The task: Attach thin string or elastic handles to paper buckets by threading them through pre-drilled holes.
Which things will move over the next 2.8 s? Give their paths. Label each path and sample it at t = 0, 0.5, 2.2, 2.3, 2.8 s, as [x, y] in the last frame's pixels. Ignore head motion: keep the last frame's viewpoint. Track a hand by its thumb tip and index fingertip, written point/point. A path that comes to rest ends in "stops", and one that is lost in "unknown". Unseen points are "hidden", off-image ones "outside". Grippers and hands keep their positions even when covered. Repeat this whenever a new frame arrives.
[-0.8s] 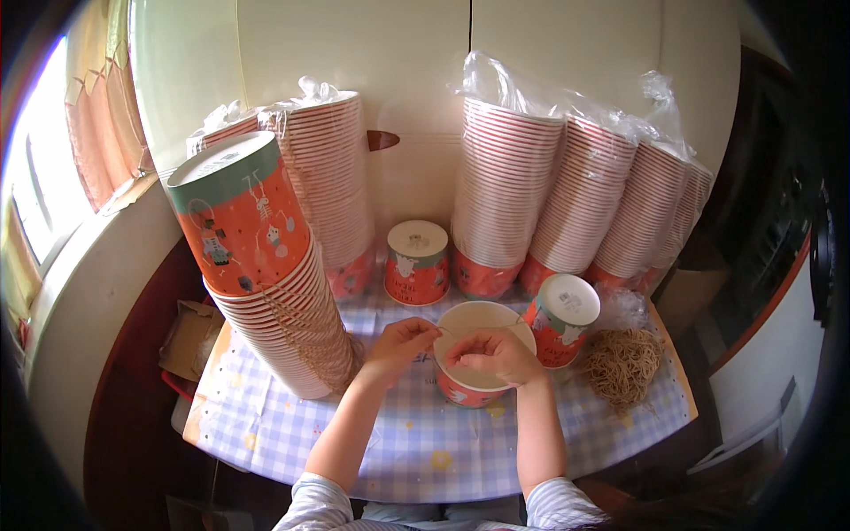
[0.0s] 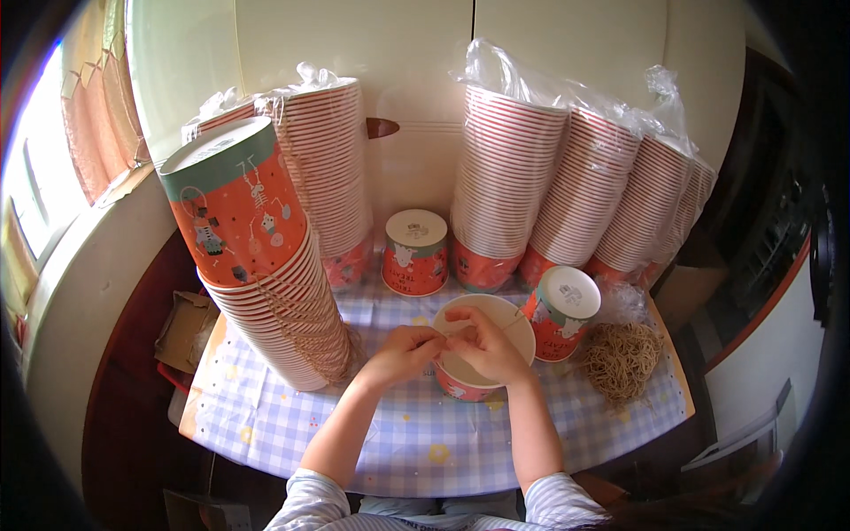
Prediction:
right hand: [450, 339]/[450, 315] [448, 343]/[452, 334] [455, 342]/[456, 337] [456, 343]/[457, 337] [453, 358]/[456, 348]

